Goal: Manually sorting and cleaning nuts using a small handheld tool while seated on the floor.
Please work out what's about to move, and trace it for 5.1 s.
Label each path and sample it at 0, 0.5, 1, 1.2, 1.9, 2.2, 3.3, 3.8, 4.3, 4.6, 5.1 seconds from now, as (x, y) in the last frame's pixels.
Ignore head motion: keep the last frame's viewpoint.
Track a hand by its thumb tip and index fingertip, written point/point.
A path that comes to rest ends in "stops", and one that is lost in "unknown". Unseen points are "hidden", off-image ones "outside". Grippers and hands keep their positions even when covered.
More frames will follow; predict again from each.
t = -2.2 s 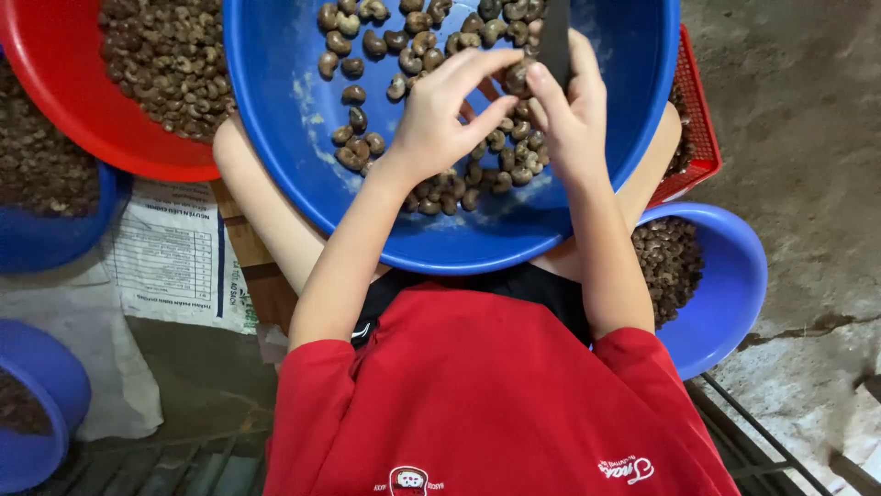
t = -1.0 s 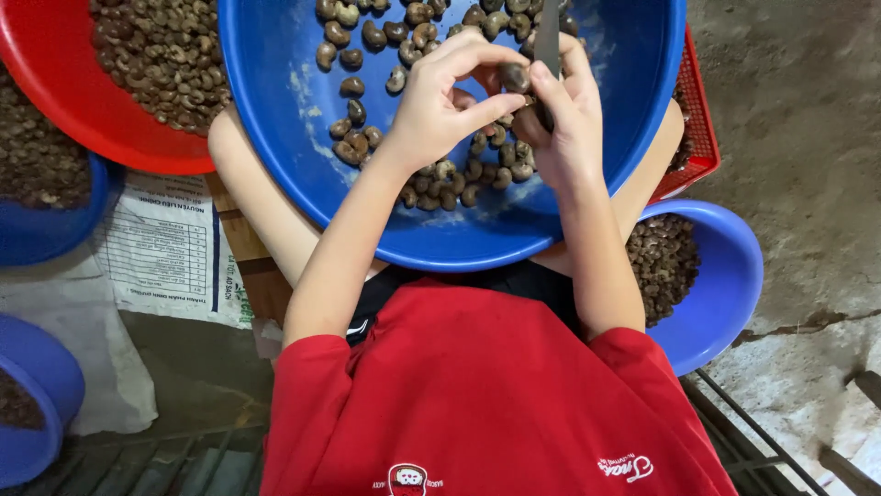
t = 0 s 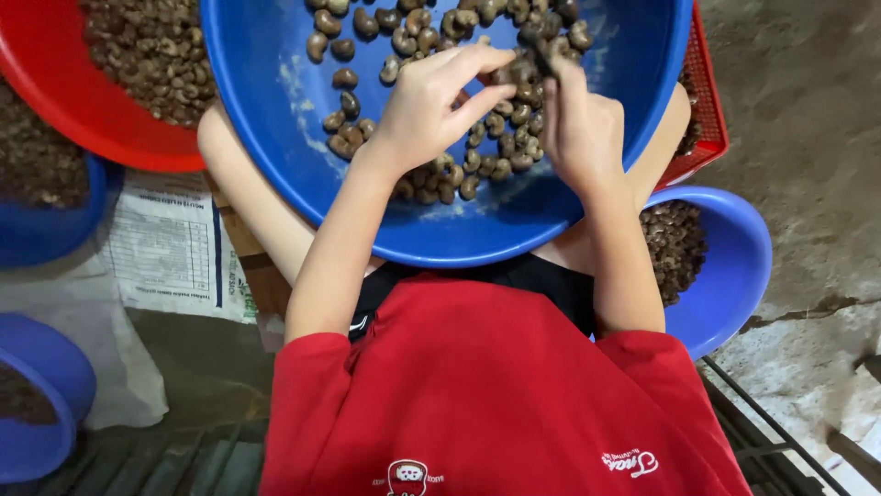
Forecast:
small dark-bladed knife: (542, 58) (693, 72) (753, 115) (667, 93) (535, 61) (536, 43) (514, 77) (506, 84) (511, 73) (527, 44) (538, 44)
dark brown cashew nut: (513, 70) (646, 129) hidden hidden hidden hidden hidden hidden hidden hidden hidden
tan cashew nut: hidden hidden hidden hidden (488, 45) (501, 59) (484, 50) (479, 54) (484, 62) (508, 93) (500, 62)
left hand: (507, 93)/(507, 59) (481, 118)/(517, 110) (426, 126)/(427, 125) (437, 119)/(432, 124) (476, 56)/(491, 24) (488, 73)/(501, 35) (489, 66)/(483, 51) (484, 66)/(476, 50) (487, 69)/(476, 40) (502, 102)/(495, 71) (496, 85)/(499, 83)
right hand: (554, 82)/(557, 55) (666, 83)/(685, 62) (725, 107)/(747, 103) (629, 101)/(660, 83) (540, 95)/(536, 74) (528, 68)/(534, 38) (525, 105)/(536, 79) (521, 107)/(526, 82) (526, 99)/(533, 73) (526, 72)/(520, 46) (551, 78)/(550, 48)

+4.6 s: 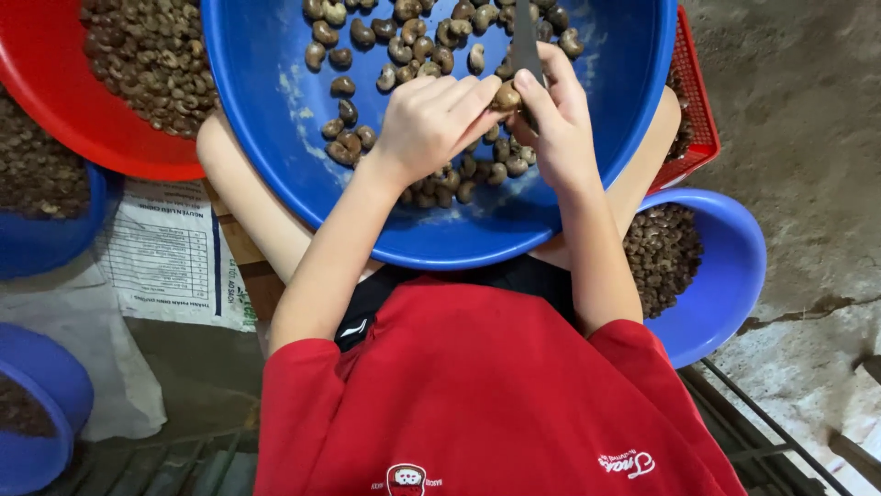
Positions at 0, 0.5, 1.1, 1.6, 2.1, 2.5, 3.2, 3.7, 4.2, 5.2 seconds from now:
small dark-bladed knife: (524, 48) (535, 48) (517, 89) (518, 54) (515, 74) (513, 48) (542, 45) (726, 103) (816, 141) (529, 26)
tan cashew nut: (507, 96) (502, 66) (498, 81) (505, 93) (484, 67) (483, 51) (515, 88) (680, 161) (716, 132) (787, 76)
left hand: (501, 106)/(493, 76) (494, 89)/(498, 87) (493, 98)/(484, 85) (500, 113)/(494, 88) (485, 82)/(489, 62) (483, 73)/(481, 54) (506, 110)/(511, 84) (545, 168)/(516, 167) (455, 7)/outside (494, 94)/(494, 44)
right hand: (524, 76)/(517, 51) (548, 82)/(547, 53) (533, 105)/(541, 78) (518, 85)/(510, 58) (528, 94)/(533, 63) (522, 77)/(533, 49) (547, 82)/(551, 60) (703, 121)/(723, 105) (783, 136)/(812, 134) (506, 48)/(532, 3)

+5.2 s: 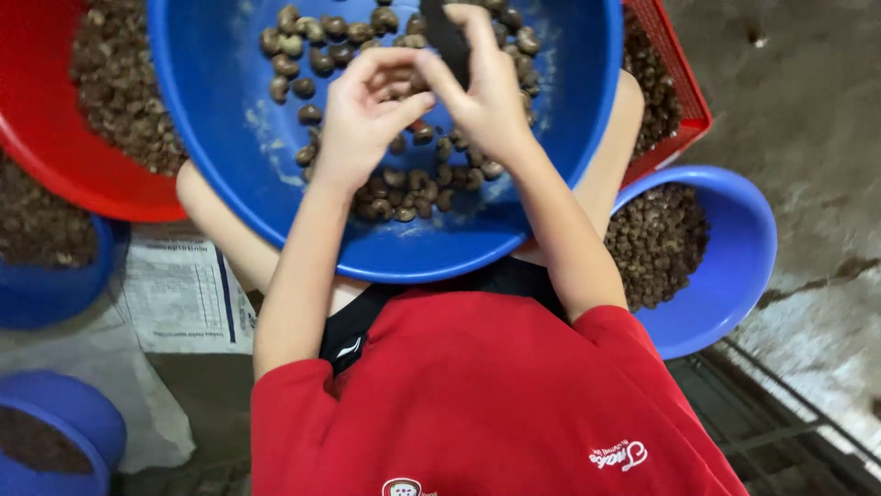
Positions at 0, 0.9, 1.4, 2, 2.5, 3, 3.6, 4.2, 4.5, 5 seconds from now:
small dark-bladed knife: (446, 37) (440, 68) (447, 64) (466, 33) (458, 53) (545, 17) (482, 22) (427, 49) (491, 11) (481, 14)
mottled brown cashew nut: (409, 85) (396, 65) (399, 60) (419, 71) hidden hidden (422, 26) (407, 60) (420, 72) (418, 73)
left hand: (428, 106)/(418, 59) (410, 81)/(401, 52) (406, 81)/(391, 50) (422, 94)/(417, 67) (423, 88)/(434, 68) (379, 22)/outside (419, 45)/(427, 17) (410, 75)/(416, 80) (422, 91)/(416, 105) (417, 89)/(402, 66)
right hand: (428, 62)/(443, 15) (463, 85)/(464, 69) (468, 82)/(470, 62) (479, 67)/(478, 52) (438, 84)/(453, 35) (522, 36)/(545, 4) (492, 51)/(493, 40) (443, 72)/(453, 56) (495, 34)/(501, 25) (488, 42)/(489, 24)

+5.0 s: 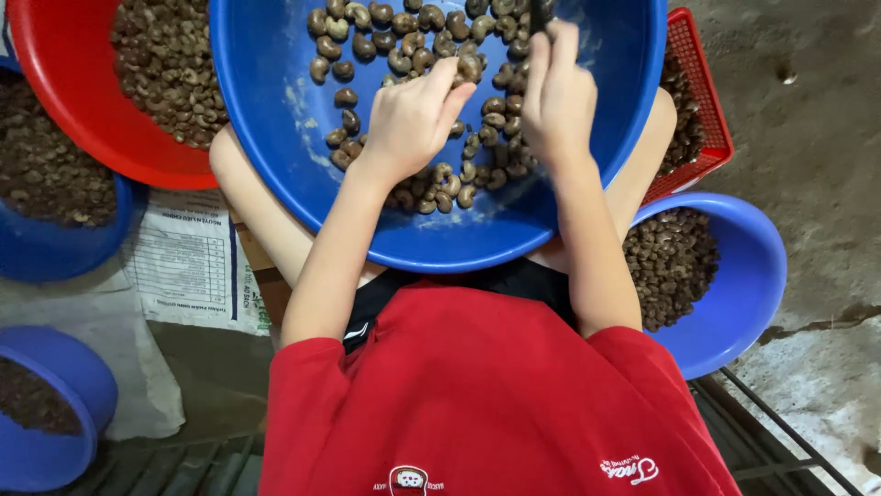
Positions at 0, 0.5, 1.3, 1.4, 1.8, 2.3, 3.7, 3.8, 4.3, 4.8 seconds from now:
small dark-bladed knife: (538, 17) (548, 15) (496, 70) (513, 54) (541, 44) (559, 71) (540, 34) (521, 35) (541, 35) (566, 52)
mottled brown cashew nut: (468, 68) (476, 71) (472, 85) (475, 85) (478, 107) (519, 112) (510, 41) (486, 36) (485, 55) (516, 61)
left hand: (466, 83)/(453, 59) (464, 78)/(479, 105) (473, 100)/(466, 88) (473, 100)/(465, 78) (478, 119)/(465, 94) (522, 125)/(510, 97) (500, 62)/(506, 28) (478, 60)/(481, 25) (486, 80)/(490, 44) (518, 91)/(521, 51)
right hand: (542, 45)/(545, 27) (546, 43)/(548, 33) (508, 92)/(513, 69) (515, 85)/(526, 63) (546, 79)/(563, 52) (531, 98)/(552, 61) (550, 68)/(559, 45) (534, 73)/(538, 45) (547, 67)/(556, 42) (575, 83)/(582, 61)

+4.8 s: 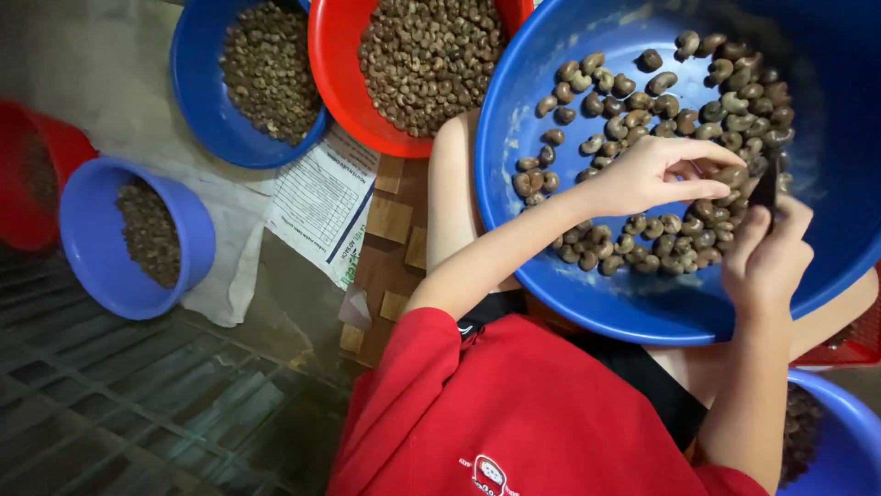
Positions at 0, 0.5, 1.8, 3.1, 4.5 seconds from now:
small dark-bladed knife: (765, 185) (774, 186) (721, 176) (753, 192) (699, 182)
mottled brown cashew nut: (731, 175) (738, 178) (685, 159) (712, 195) (692, 154)
left hand: (720, 199)/(739, 168) (720, 194)/(742, 170) (683, 175)/(702, 141) (700, 207)/(732, 178) (688, 165)/(700, 141)
right hand: (762, 214)/(778, 198) (765, 213)/(783, 198) (713, 201)/(716, 187) (753, 211)/(746, 197) (699, 205)/(720, 189)

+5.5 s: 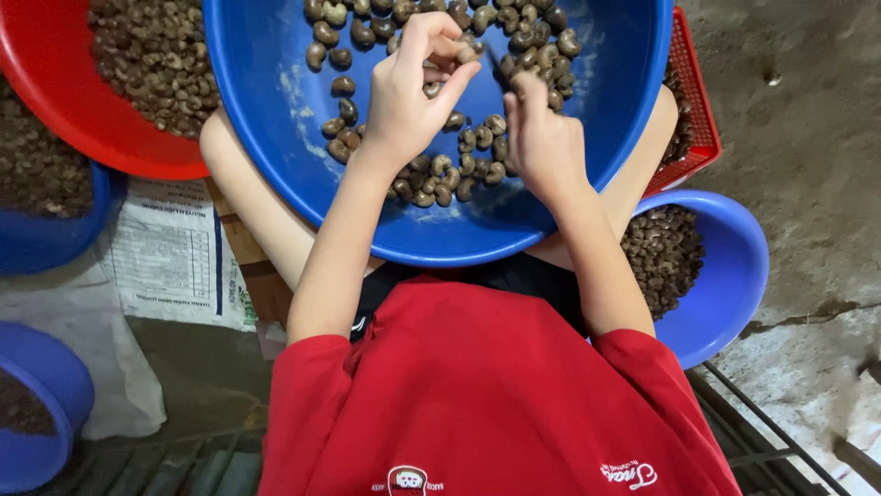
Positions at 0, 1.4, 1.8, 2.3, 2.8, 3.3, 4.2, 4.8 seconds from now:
small dark-bladed knife: (500, 72) (511, 36) (528, 29) (533, 40) (554, 49) (804, 145) (485, 24) (493, 48)
mottled brown cashew nut: (468, 50) (495, 75) (494, 54) (488, 53) (524, 103) hidden hidden hidden
left hand: (475, 69)/(456, 34) (491, 97)/(487, 51) (487, 74)/(494, 43) (484, 78)/(483, 48) (521, 121)/(520, 98) (391, 101)/(398, 81) (467, 51)/(465, 8) (461, 56)/(453, 27)
right hand: (514, 97)/(523, 75) (507, 66)/(510, 31) (530, 56)/(537, 17) (537, 68)/(551, 43) (540, 85)/(554, 43) (780, 137)/(797, 138) (498, 61)/(508, 27) (505, 66)/(514, 44)

